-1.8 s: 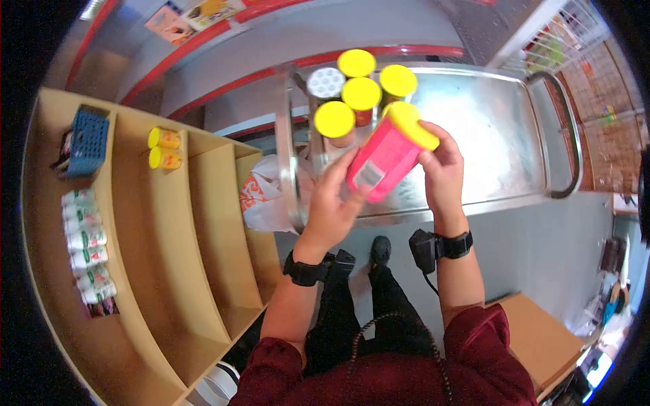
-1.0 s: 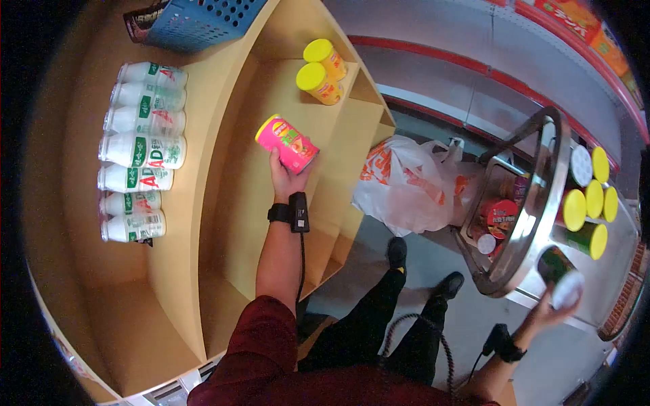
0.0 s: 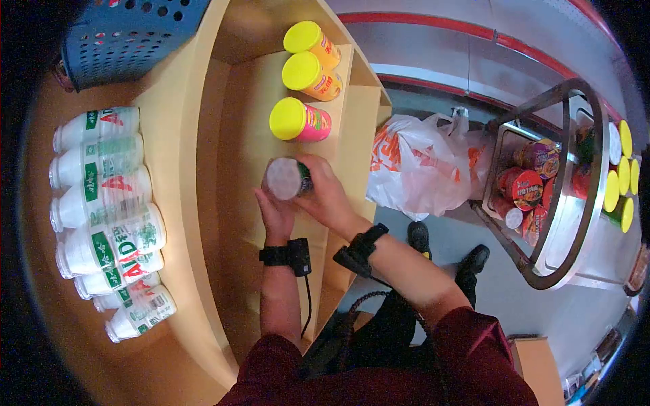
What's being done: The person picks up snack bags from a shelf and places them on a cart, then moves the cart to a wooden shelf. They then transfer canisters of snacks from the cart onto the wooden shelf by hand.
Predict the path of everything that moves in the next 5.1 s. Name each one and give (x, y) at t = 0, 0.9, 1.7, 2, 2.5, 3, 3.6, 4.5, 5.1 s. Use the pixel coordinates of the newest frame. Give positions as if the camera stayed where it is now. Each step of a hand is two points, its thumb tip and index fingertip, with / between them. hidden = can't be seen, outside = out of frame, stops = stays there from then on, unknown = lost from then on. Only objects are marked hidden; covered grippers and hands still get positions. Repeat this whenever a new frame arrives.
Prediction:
green chip canister with clear lid: (289, 178) (291, 167) (303, 155) (303, 155) (303, 155) (303, 155) (303, 155) (303, 155) (465, 291)
orange chip canister with yellow lid: (311, 77) (311, 77) (311, 77) (307, 83) (269, 64) (277, 53) (271, 49) stops
left hand: (261, 182)/(270, 165) (295, 181)/(266, 163) (305, 115)/(275, 91) (310, 84)/(284, 72) (265, 58)/(252, 48) (283, 42)/(261, 42) (268, 60)/(258, 64) (287, 115)/(255, 97) (482, 307)/(504, 269)
right hand: (298, 197)/(302, 158) (330, 177)/(327, 148) (324, 98)/(332, 73) (346, 118)/(354, 95) (364, 118)/(369, 93) (360, 120)/(361, 97) (330, 113)/(329, 80) (363, 137)/(376, 112) (452, 309)/(479, 267)

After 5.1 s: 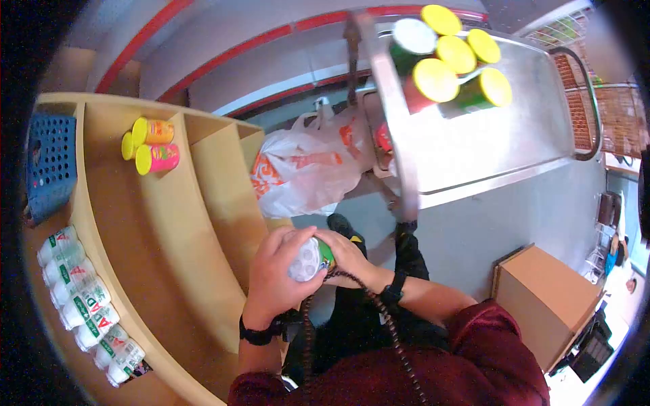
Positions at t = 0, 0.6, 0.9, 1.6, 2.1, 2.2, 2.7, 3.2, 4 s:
green chip canister with clear lid: (310, 258) (220, 304) (228, 321) (235, 321) stops
green chip canister with yellow lid: (483, 91) (491, 92) (493, 130) (177, 239) (172, 220) (171, 219) (160, 186) stops
left hand: (313, 266)/(302, 225) (225, 305)/(196, 304) (233, 324)/(208, 323) (183, 246)/(161, 246) (176, 231)/(149, 213) (177, 229)/(151, 212) (165, 187)/(136, 185) (170, 197)/(140, 199) (211, 198)/(198, 183)
right hand: (315, 278)/(310, 233) (481, 94)/(501, 73) (472, 136)/(543, 99) (195, 246)/(182, 220) (209, 228)/(194, 209) (203, 228)/(185, 209) (215, 222)/(200, 206) (239, 219)/(228, 200) (473, 58)/(491, 35)

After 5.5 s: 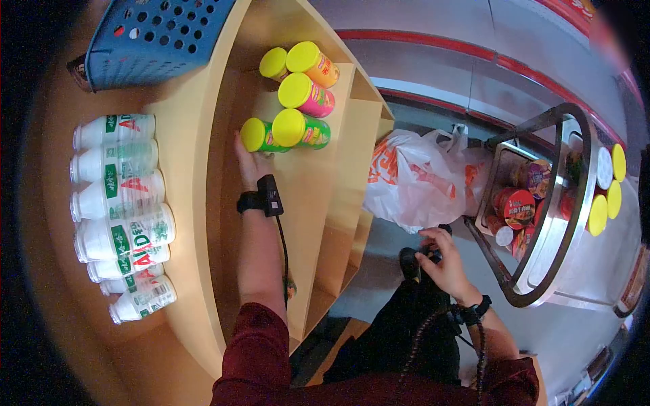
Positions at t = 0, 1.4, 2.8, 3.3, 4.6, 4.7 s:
pink chip canister with yellow lid: (617, 162) hidden (252, 146) (244, 89) (269, 93) (269, 93)
left hand: (245, 133)/(257, 126) (310, 147)/(299, 130) (225, 163)/(232, 144) (248, 89)/(222, 86) (303, 108)/(293, 85) (310, 111)/(301, 88)

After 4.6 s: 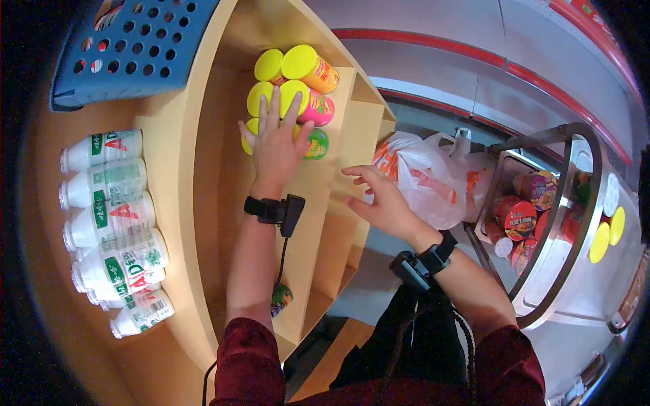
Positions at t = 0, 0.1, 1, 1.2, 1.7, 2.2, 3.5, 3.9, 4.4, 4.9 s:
red chip canister with yellow lid: (589, 236) (589, 236) (590, 237) (590, 232) (534, 298) (431, 262) (297, 176) (294, 178) stops
red chip canister with yellow lid: (615, 225) (615, 225) (615, 225) (615, 225) (615, 225) (615, 225) (615, 225) (615, 225) hidden (396, 261)
left hand: (299, 120)/(289, 94) (308, 123)/(298, 97) (357, 148)/(334, 110) (430, 205)/(431, 169) (509, 361)/(533, 303) (423, 303)/(388, 282) (306, 184)/(270, 162) (301, 185)/(268, 160) (287, 209)/(250, 196) (404, 291)/(361, 237)
right hand: (350, 202)/(347, 172) (353, 206)/(349, 177) (599, 255)/(617, 252) (590, 245)/(611, 249) (592, 328)/(610, 270) (458, 296)/(448, 241) (409, 275)/(410, 255) (617, 241)/(637, 228) unknown

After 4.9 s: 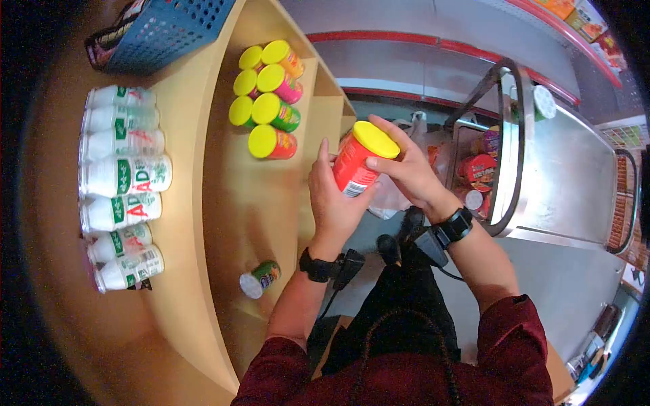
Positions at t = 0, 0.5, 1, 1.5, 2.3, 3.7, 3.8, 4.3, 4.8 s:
red chip canister with yellow lid: (364, 158) (324, 201) (314, 208) (236, 157) (237, 139) stops
green chip canister with clear lid: (534, 103) (534, 103) (534, 103) (534, 103) (534, 103) (569, 90) (574, 88) (336, 200) (259, 208)
left hand: (376, 184)/(333, 142) (315, 201)/(288, 170) (294, 198)/(289, 179) (236, 152)/(215, 153) (242, 143)/(230, 134) (262, 169)/(242, 161) (279, 165)/(258, 152) (341, 212)/(333, 191) (266, 276)/(242, 268)
right hand: (373, 159)/(377, 114) (323, 180)/(316, 164) (322, 184)/(310, 195) (323, 194)/(321, 182) (278, 157)/(283, 131) (564, 101)/(586, 81) (580, 113)/(604, 81) (353, 202)/(360, 162) (274, 215)/(274, 180)

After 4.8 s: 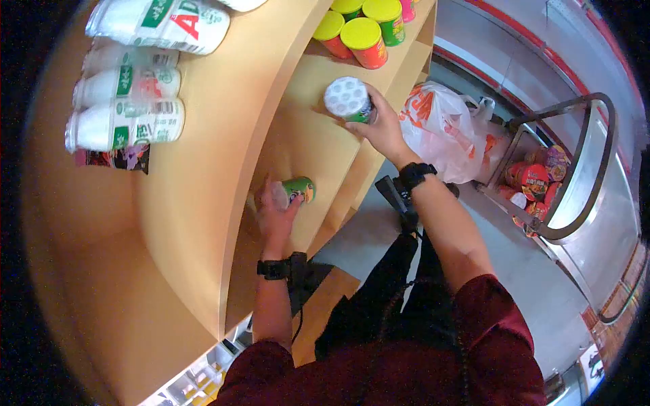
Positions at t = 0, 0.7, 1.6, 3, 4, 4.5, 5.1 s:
green chip canister with clear lid: (292, 193) (307, 82) (315, 57) (314, 65) stops
green chip canister with clear lid: (349, 100) (346, 79) (349, 72) stops
tall red potato chip tube: hidden hidden hidden hidden (515, 290) (275, 259) (251, 250)
left hand: (299, 197)/(272, 178) (305, 79)/(290, 62) (314, 59)/(300, 48) (550, 245)/(554, 222) (497, 297)/(507, 267) (289, 255)/(269, 248) (265, 250)/(251, 243)
right hand: (349, 122)/(367, 83) (349, 102)/(365, 69) (355, 95)/(373, 66) (500, 263)/(502, 258) (533, 284)/(543, 272) (434, 293)/(435, 279) (423, 286)/(422, 276)

